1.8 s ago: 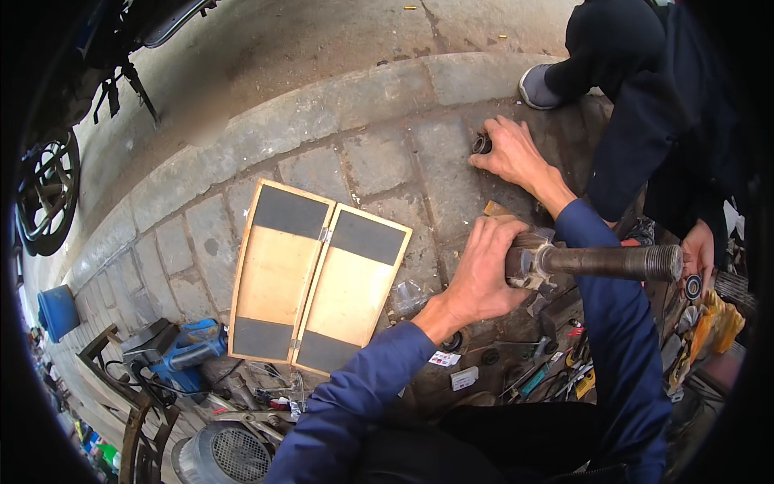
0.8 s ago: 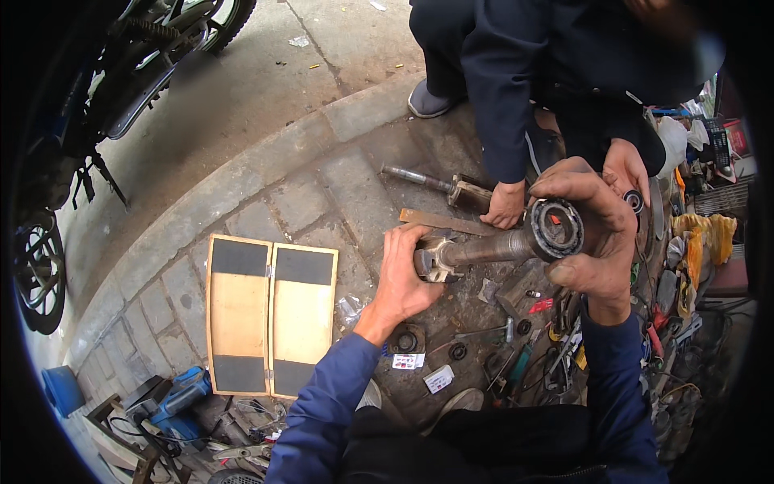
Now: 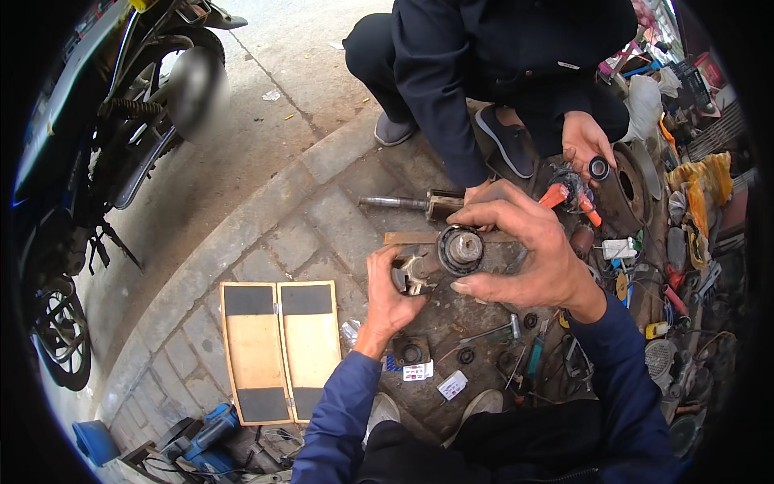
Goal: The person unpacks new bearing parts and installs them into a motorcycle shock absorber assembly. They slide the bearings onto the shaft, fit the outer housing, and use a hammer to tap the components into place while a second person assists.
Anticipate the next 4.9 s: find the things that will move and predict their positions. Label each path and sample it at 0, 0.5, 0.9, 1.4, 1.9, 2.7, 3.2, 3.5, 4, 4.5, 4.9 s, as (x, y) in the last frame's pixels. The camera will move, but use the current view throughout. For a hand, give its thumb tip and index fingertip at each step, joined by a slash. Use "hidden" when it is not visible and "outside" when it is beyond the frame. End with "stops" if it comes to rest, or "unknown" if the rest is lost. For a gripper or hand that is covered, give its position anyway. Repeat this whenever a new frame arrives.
steel shaft with bladed cylindrical body: (414, 273) (415, 273) (413, 275) (416, 271) (419, 268) (408, 271) (386, 252) (388, 251) (390, 242) (387, 239) (387, 236)
dark worn open ball bearing: (462, 248) (465, 249) (466, 249) (476, 244) (484, 233) (454, 241) (388, 188) hidden hidden hidden hidden
left hand: (421, 290)/(401, 247) (422, 290)/(402, 247) (422, 291)/(401, 248) (424, 290)/(404, 247) (425, 286)/(407, 243) (419, 288)/(398, 244) (413, 280)/(384, 238) (412, 274)/(387, 230) (412, 264)/(399, 236) (409, 267)/(395, 230) (406, 264)/(394, 227)
right hand: (465, 282)/(460, 220) (466, 279)/(469, 223) (474, 280)/(471, 224) (481, 272)/(479, 217) (491, 264)/(485, 210) (455, 269)/(477, 227) (404, 213)/(427, 186) (403, 182)/(405, 172) (401, 151)/(408, 137) (390, 155)/(399, 137) (374, 147)/(383, 133)

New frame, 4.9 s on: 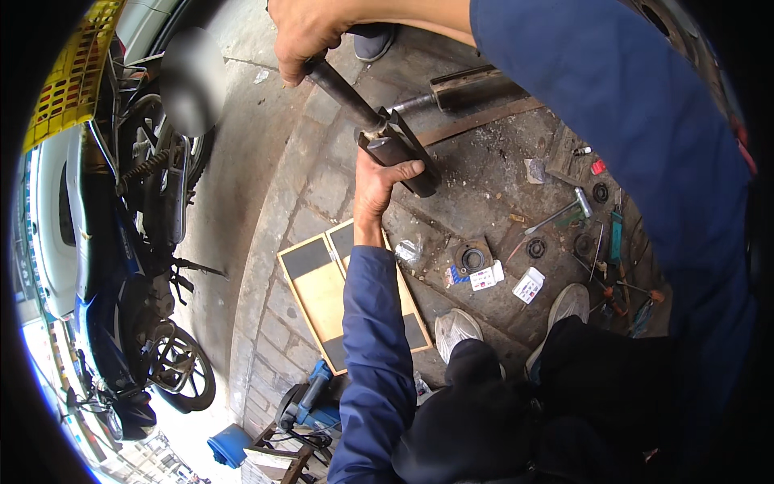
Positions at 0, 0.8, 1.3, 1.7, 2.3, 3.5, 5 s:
steel shaft with bladed cylindrical body: (393, 146) (403, 166) (410, 173) hidden hidden hidden (476, 158)
dark worn open ball bearing: hidden (353, 104) (373, 117) (355, 135) (355, 155) (381, 162) (499, 197)
left hand: (423, 167)/(398, 135) (451, 188)/(404, 146) (451, 195)/(411, 151) (436, 196)/(420, 174) (418, 197)/(403, 178) (423, 204)/(406, 183) (425, 178)/(399, 156)
right hand: (299, 79)/(310, 60) (367, 127)/(355, 84) (391, 147)/(362, 84) (376, 161)/(373, 107) (390, 173)/(382, 122) (418, 172)/(414, 135) (526, 209)/(536, 189)

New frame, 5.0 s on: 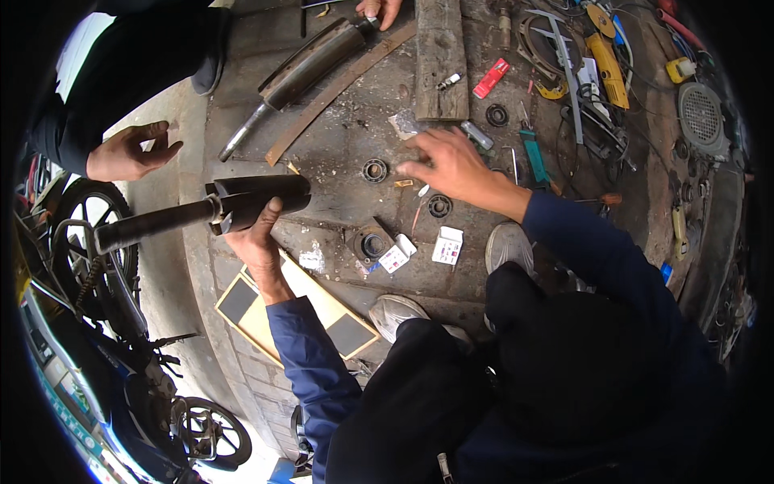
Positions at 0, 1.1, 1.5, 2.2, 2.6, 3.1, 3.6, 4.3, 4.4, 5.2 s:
steel shaft with bladed cylindrical body: (248, 202) (272, 229) (280, 213) (289, 212) (267, 214) (247, 190) stops
crumpled clear plastic wrapper: (312, 258) (312, 258) (312, 258) (312, 258) (312, 258) (312, 258) (319, 260) (335, 175) stops
left hand: (276, 198)/(250, 186) (250, 218)/(254, 218) (253, 202)/(258, 210) (233, 219)/(243, 226) (242, 222)/(241, 234) (282, 269)/(277, 269) (313, 273)/(316, 270) (318, 265)/(317, 261) (315, 258)/(309, 252) (287, 234)/(277, 223)
right hand: (409, 171)/(415, 143) (554, 179)/(559, 170) (575, 205)/(579, 195) (583, 274)/(590, 272) (560, 192)/(557, 186) (370, 195)/(361, 180) (330, 256)/(335, 237) (350, 156)/(356, 142) (366, 138)/(372, 127) (372, 85)/(367, 62)

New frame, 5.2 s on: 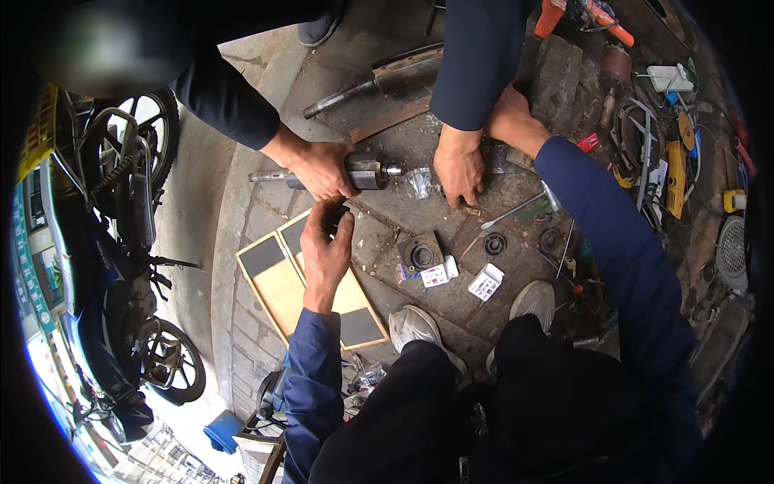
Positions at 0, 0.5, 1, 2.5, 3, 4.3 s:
shiny sealed ball bearing: hidden hidden (511, 131) (456, 195) (471, 198) (478, 198)
left hand: (349, 215)/(341, 199) (349, 214)/(341, 199) (345, 218)/(339, 205) (283, 215)/(266, 210) (319, 217)/(299, 209) (266, 183)/(249, 171)
right hand: (475, 108)/(476, 84) (476, 107)/(485, 98) (520, 135)/(513, 132) (459, 213)/(455, 200) (477, 210)/(471, 199) (493, 204)/(487, 194)

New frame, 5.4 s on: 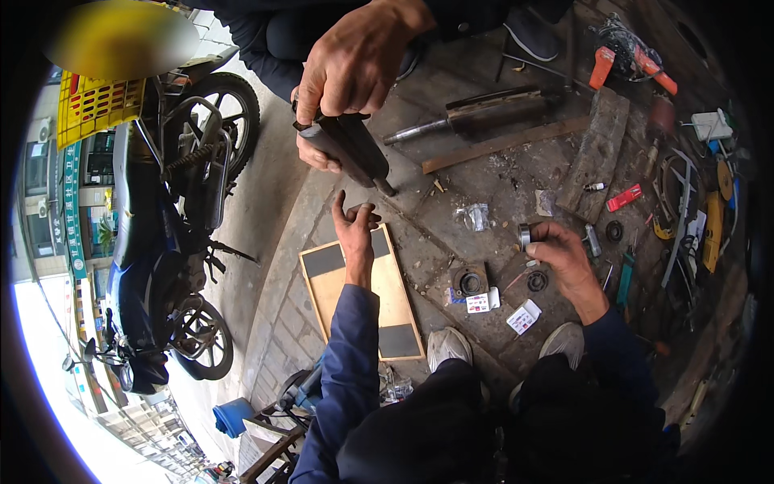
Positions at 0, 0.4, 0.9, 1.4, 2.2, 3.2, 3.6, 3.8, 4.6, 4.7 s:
left hand: (369, 206)/(346, 193) (364, 214)/(341, 203) (371, 212)/(351, 202) (371, 214)/(353, 205) (372, 218)/(353, 209) (372, 221)/(353, 211) (370, 221)/(351, 211) (375, 223)/(356, 212) (388, 220)/(369, 212) (387, 221)/(368, 213)
right hand: (531, 248)/(529, 238) (526, 250)/(525, 240) (526, 252)/(525, 242) (527, 249)/(523, 242) (527, 251)/(525, 242) (542, 254)/(539, 244) (538, 257)/(535, 250) (541, 257)/(539, 249) (548, 246)/(547, 236) (546, 248)/(545, 237)

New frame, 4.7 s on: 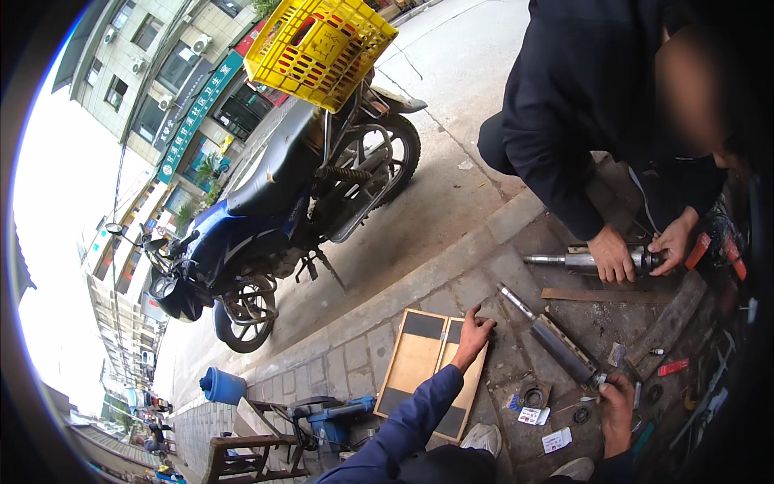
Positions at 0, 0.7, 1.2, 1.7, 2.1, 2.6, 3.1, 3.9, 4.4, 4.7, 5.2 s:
shiny sealed ball bearing: (600, 380) (592, 378) (590, 372) (582, 361) (579, 359) (603, 370) (627, 365) (632, 369) (629, 373) stops
left hand: (492, 320)/(477, 306) (476, 318)/(464, 303) (472, 314)/(462, 298) (468, 307)/(461, 294) (465, 309)/(458, 295) (472, 322)/(460, 306) (486, 326)/(471, 312) (493, 320)/(479, 308) (493, 320)/(480, 304) (500, 316)/(485, 300) (518, 320)/(503, 299)
right hand: (603, 387)/(605, 379) (593, 386)/(590, 381) (588, 383)/(587, 377) (578, 374)/(578, 369) (575, 371)/(573, 366) (605, 381)/(605, 371) (630, 377)/(631, 367) (635, 379)/(638, 370) (632, 381)/(636, 372) stops

